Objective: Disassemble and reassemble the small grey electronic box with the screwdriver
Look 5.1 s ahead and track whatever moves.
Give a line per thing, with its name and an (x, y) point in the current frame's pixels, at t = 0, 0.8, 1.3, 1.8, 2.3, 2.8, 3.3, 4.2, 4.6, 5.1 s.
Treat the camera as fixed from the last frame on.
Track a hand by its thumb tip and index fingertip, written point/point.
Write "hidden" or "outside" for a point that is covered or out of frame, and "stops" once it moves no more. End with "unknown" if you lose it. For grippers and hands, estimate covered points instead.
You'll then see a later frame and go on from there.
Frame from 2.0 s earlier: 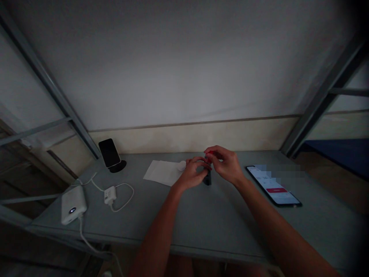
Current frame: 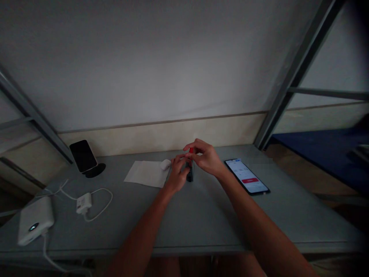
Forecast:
small grey electronic box: (190, 174) (199, 175) (199, 174) (200, 171) (196, 172) (190, 169) (193, 173) stops
red-handled screwdriver: (191, 153) (224, 177) (248, 194) (248, 194) (251, 196) (217, 160) (194, 157) (192, 160) (194, 159) (191, 158)
left hand: (188, 168)/(192, 166) (194, 167)/(195, 160) (203, 181)/(202, 173) (203, 182)/(203, 170) (205, 183)/(204, 173) (185, 165)/(194, 159) (188, 171)/(197, 160) (190, 163)/(198, 158) (190, 168)/(198, 159) (191, 164)/(199, 160)
right hand: (187, 154)/(185, 151) (188, 151)/(182, 154) (196, 149)/(193, 150) (259, 181)/(255, 178) (252, 200)/(251, 197) (219, 153)/(216, 149) (196, 151)/(195, 147) (194, 155)/(192, 151) (194, 154)/(192, 151) (191, 158)/(188, 154)

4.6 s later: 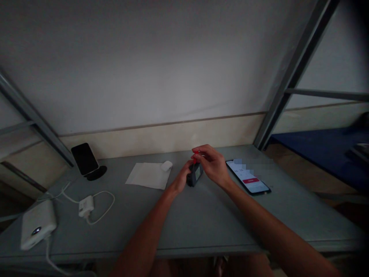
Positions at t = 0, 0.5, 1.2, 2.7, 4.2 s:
left hand: (191, 168)/(199, 160) (192, 164)/(200, 160) (192, 165)/(200, 160) (194, 171)/(198, 170) (196, 172)/(200, 171)

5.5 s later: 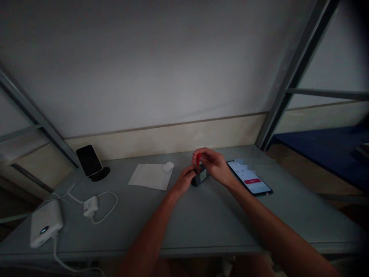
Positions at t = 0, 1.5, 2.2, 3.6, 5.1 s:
red-handled screwdriver: (198, 160) (213, 150) (213, 152) (206, 158) (205, 160)
left hand: (197, 173)/(200, 173) (194, 172)/(195, 172) (191, 167)/(192, 167) (206, 177)/(208, 169) (200, 172)/(205, 169)
right hand: (199, 157)/(194, 156) (216, 144)/(215, 142) (213, 146)/(211, 144) (206, 155)/(202, 155) (204, 157)/(201, 155)

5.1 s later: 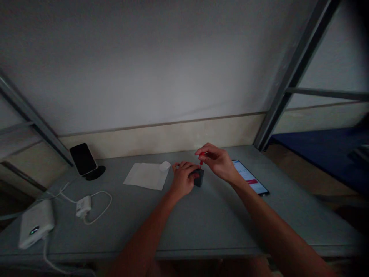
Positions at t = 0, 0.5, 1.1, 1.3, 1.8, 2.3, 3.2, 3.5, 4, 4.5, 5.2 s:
small grey electronic box: (197, 178) (195, 177) (194, 177) (193, 177) (194, 177) (192, 176) (205, 183) (204, 184) stops
red-handled screwdriver: (202, 160) (201, 160) (201, 159) (200, 160) (200, 160) (202, 160) (197, 161) (195, 162) (192, 162) stops
left hand: (197, 173)/(202, 169) (192, 171)/(198, 169) (192, 172)/(199, 169) (192, 172)/(199, 169) (193, 173)/(199, 170) (185, 171)/(188, 165) (200, 179)/(198, 169) (200, 179)/(199, 171) (200, 179)/(200, 168) (200, 179)/(198, 176) (200, 179)/(198, 174)
right hand: (200, 157)/(197, 156) (201, 156)/(195, 154) (201, 155)/(195, 154) (200, 156)/(197, 155) (199, 158)/(196, 155) (199, 156)/(198, 154) (198, 157)/(195, 154) (196, 158)/(192, 158) (193, 158)/(187, 156) (190, 160)/(186, 157) (190, 162)/(184, 158)

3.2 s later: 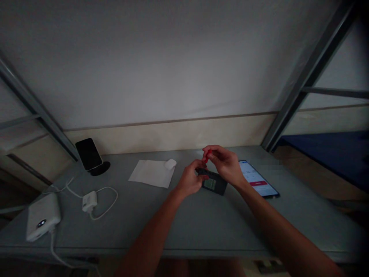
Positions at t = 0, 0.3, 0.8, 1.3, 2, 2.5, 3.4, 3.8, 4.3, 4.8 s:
small grey electronic box: (213, 182) (212, 183) (212, 184) (212, 185) (211, 185) (212, 184) (209, 182) (209, 182) (207, 181) (197, 175)
red-handled screwdriver: (206, 159) (204, 160) (202, 160) (200, 159) (200, 159) (202, 160) (210, 154) (209, 156) (214, 150) (213, 157)
left hand: (207, 177)/(206, 168) (207, 178)/(207, 170) (208, 178)/(208, 167) (208, 178)/(205, 175) (207, 178)/(205, 173) (208, 178)/(205, 173) (196, 168)/(194, 168) (152, 171)/(154, 172) (202, 175)/(202, 166) (189, 169)/(195, 165)
right hand: (208, 155)/(204, 153) (206, 157)/(202, 156) (203, 156)/(196, 154) (199, 159)/(195, 155) (200, 160)/(193, 156) (203, 158)/(195, 154) (214, 150)/(212, 145) (212, 150)/(211, 146) (221, 143)/(222, 140) (216, 150)/(213, 147)

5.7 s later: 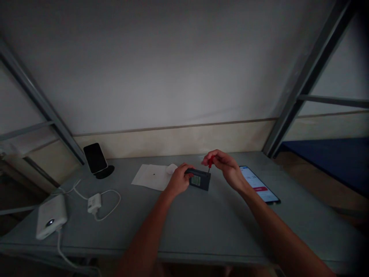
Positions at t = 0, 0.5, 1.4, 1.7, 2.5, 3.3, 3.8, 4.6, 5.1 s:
left hand: (191, 174)/(196, 171) (204, 181)/(206, 169) (206, 179)/(207, 175) (205, 179)/(207, 174) (204, 178)/(207, 175) (205, 179)/(207, 174) stops

